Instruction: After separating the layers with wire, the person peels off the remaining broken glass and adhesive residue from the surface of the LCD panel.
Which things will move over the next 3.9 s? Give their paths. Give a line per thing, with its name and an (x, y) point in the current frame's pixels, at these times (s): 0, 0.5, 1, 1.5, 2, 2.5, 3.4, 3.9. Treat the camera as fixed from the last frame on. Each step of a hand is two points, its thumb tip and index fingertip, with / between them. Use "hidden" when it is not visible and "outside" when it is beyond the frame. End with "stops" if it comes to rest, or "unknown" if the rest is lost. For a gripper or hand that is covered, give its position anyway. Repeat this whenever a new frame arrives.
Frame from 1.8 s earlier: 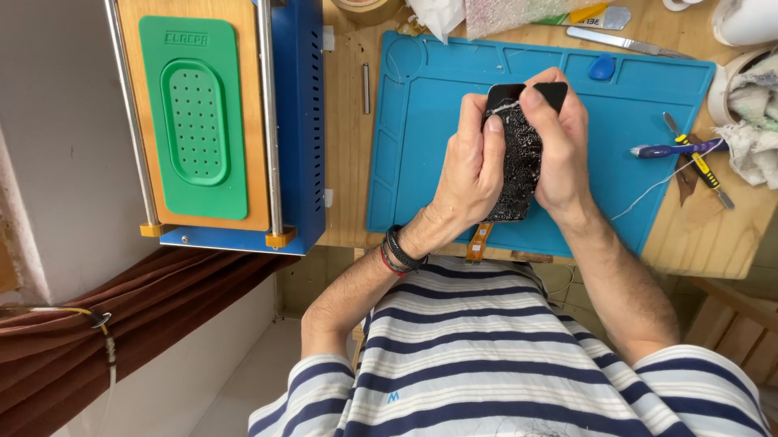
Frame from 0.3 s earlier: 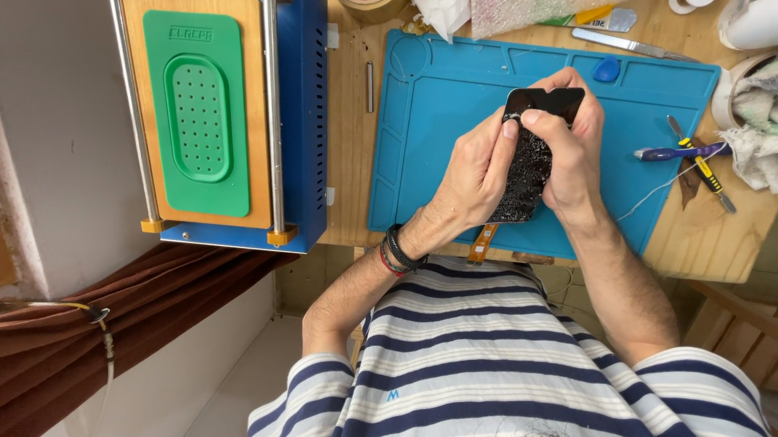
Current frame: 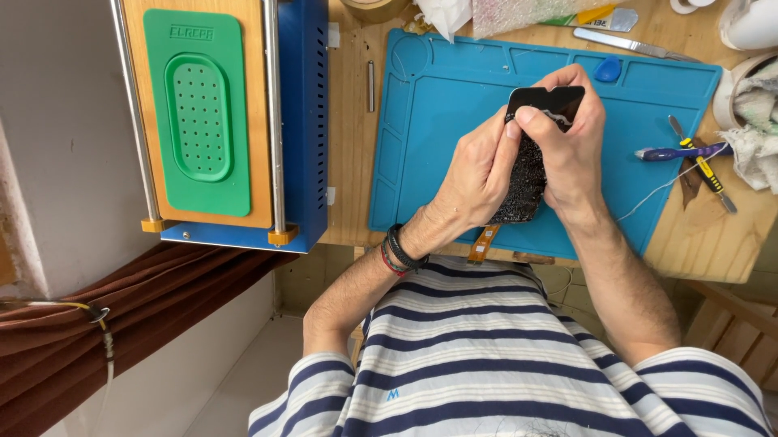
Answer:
black phone LCD panel with orange flex cable: (529, 154) (529, 155) (527, 155) (528, 154) (526, 154) (527, 156) (542, 142) (542, 142)
whitish rolled strip of adhesive residue: (551, 114) (524, 119) (520, 118) (520, 114) (547, 111) (562, 119) (567, 100) (566, 100)
left hand: (514, 125)/(535, 125) (515, 126)/(540, 120) (513, 124)/(536, 126) (512, 118)/(538, 115) (513, 118)/(542, 102) (514, 117)/(549, 90) (526, 128)/(521, 137) (527, 128)/(521, 137)
right hand: (522, 109)/(543, 99) (537, 107)/(544, 96) (532, 106)/(551, 96) (532, 108)/(552, 90) (526, 110)/(553, 89) (531, 107)/(553, 89) (532, 93)/(571, 72) (533, 100)/(576, 76)

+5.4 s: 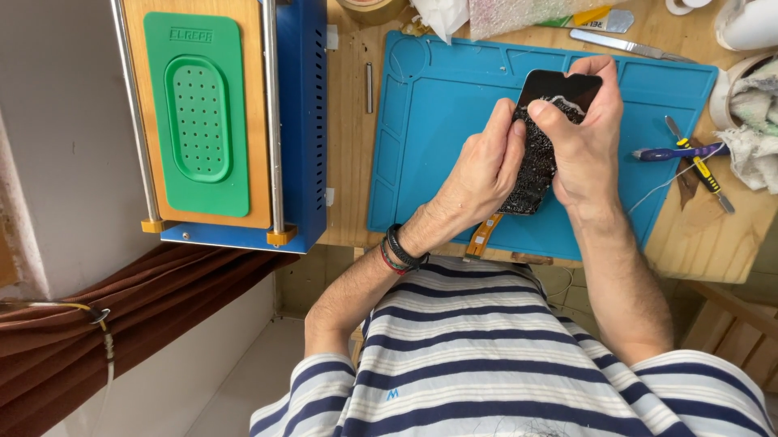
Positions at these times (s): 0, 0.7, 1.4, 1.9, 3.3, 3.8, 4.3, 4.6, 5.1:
black phone LCD panel with orange flex cable: (539, 143) (537, 143) (537, 145) (535, 144) (533, 139) (499, 131) (503, 134) (511, 135) (512, 138)
whitish rolled strip of adhesive residue: (559, 98) (540, 107) (551, 102) (548, 101) (550, 100) (507, 83) (517, 88) (520, 89) (525, 95)
left hand: (522, 125)/(517, 139) (520, 126)/(517, 140) (518, 126)/(516, 140) (517, 125)/(512, 141) (512, 117)/(502, 142) (446, 103)/(481, 60) (523, 120)/(514, 88) (527, 119)/(521, 81) (525, 127)/(516, 79)
right hand: (535, 103)/(574, 80) (553, 86)/(569, 79) (548, 108)/(573, 80) (563, 109)/(569, 77) (590, 91)/(570, 69) (537, 100)/(541, 87) (562, 87)/(561, 84) (553, 79)/(555, 95) (573, 83)/(579, 109)

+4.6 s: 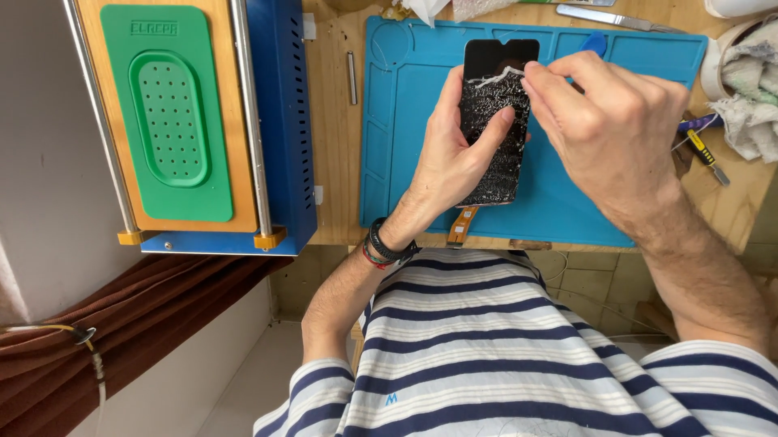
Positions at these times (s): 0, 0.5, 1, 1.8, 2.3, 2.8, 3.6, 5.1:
whitish rolled strip of adhesive residue: (500, 75) (506, 81) (506, 83) stops
left hand: (509, 105)/(500, 66) (507, 114)/(496, 65) (512, 113)/(495, 68) (511, 113)/(493, 70) (510, 111)/(494, 67) (512, 111)/(492, 65) (515, 117)/(495, 67) (515, 111)/(481, 28)
right hand: (532, 62)/(536, 79) (553, 66)/(560, 92) (542, 84)/(548, 85) (579, 57)/(549, 73) (511, 74)/(549, 68) (527, 68)/(541, 61) (530, 74)/(553, 32) (537, 72)/(540, 76)

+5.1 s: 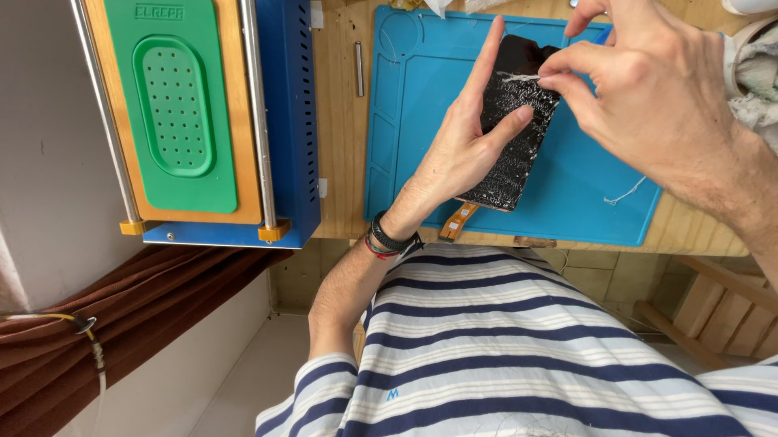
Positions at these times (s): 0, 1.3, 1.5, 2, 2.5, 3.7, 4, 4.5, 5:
whitish rolled strip of adhesive residue: (526, 78) (528, 73) (539, 75) (521, 82) (523, 81) (516, 74) (524, 66) (539, 53) (555, 38)
left hand: (529, 106)/(497, 20) (527, 107)/(498, 28) (530, 109)/(502, 28) (531, 110)/(499, 29) (529, 113)/(503, 32) (530, 115)/(502, 35) (531, 117)/(502, 32) (525, 106)/(486, 26) (516, 107)/(465, 30)
right hand: (552, 67)/(556, 70) (547, 63)/(547, 49) (524, 92)/(557, 66) (537, 70)/(542, 77) (537, 76)/(524, 64) (515, 62)/(522, 55) (504, 59)/(510, 71) (522, 79)/(526, 79) (556, 34)/(564, 28)

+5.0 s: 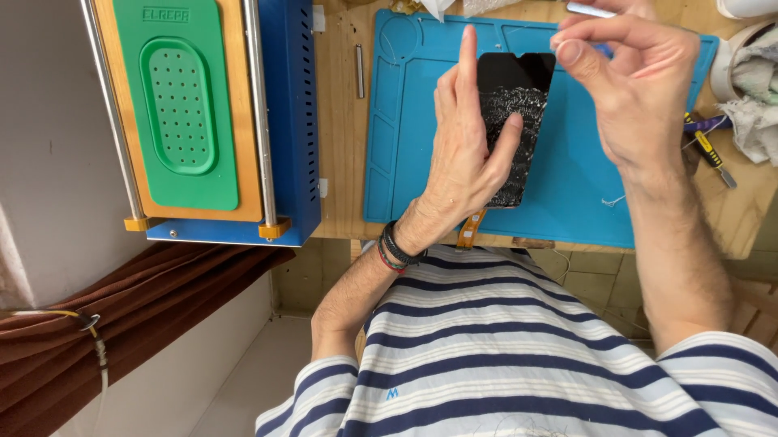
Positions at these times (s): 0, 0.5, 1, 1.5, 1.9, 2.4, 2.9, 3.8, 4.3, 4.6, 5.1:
black phone LCD panel with orange flex cable: (506, 130) (515, 114) (506, 120) stops
whitish rolled strip of adhesive residue: (553, 46) (546, 80) (534, 106) (534, 144) (475, 93) (478, 88) (481, 82) (562, 43) (548, 40) stops
left hand: (515, 113)/(465, 38) (479, 119)/(466, 48) (513, 137)/(507, 88) (501, 137)/(517, 126) (456, 103)/(461, 89) (491, 110)/(520, 78) (471, 94)/(468, 76) (479, 103)/(484, 76) (476, 105)/(477, 76) (476, 107)/(480, 79) (477, 148)/(457, 105)
right hand: (554, 42)/(563, 37) (530, 82)/(532, 78) (529, 102)/(537, 93) (562, 130)/(507, 132) (649, 85)/(557, 81) (594, 120)/(536, 64) (638, 95)/(575, 51) (548, 35)/(568, 32) (563, 32)/(551, 37) (562, 41)/(572, 25) (531, 134)/(533, 117)

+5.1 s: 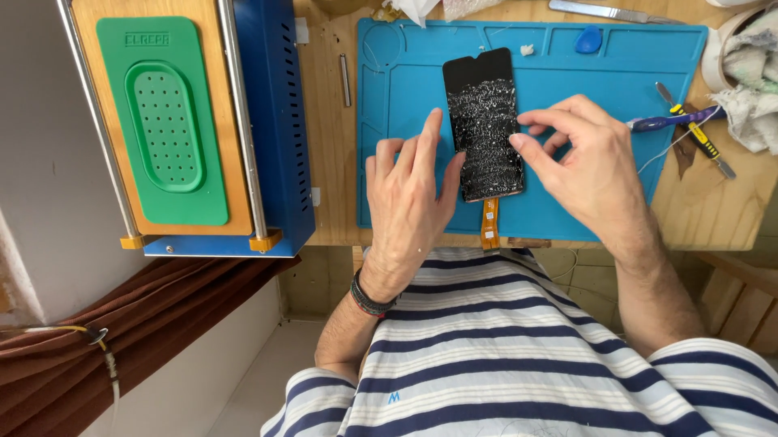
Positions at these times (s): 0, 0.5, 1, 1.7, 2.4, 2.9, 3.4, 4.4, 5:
black phone LCD panel with orange flex cable: (484, 125) (480, 126) (489, 143) (480, 121) (474, 120) (469, 120) (471, 120) (475, 126) (476, 126)
left hand: (461, 153)/(437, 112) (462, 191)/(410, 128) (487, 135)/(479, 105) (480, 120)/(473, 95) (480, 116)/(470, 91) (478, 116)/(467, 96) (478, 114)/(468, 97) (476, 118)/(473, 88) (478, 119)/(475, 82)
right hand: (515, 135)/(516, 118) (510, 154)/(522, 126) (560, 98)/(510, 114) (530, 72)/(486, 63) (527, 83)/(504, 87) (525, 80)/(504, 115) (522, 77)/(491, 97) (499, 91)/(473, 63) (494, 88)/(486, 61)

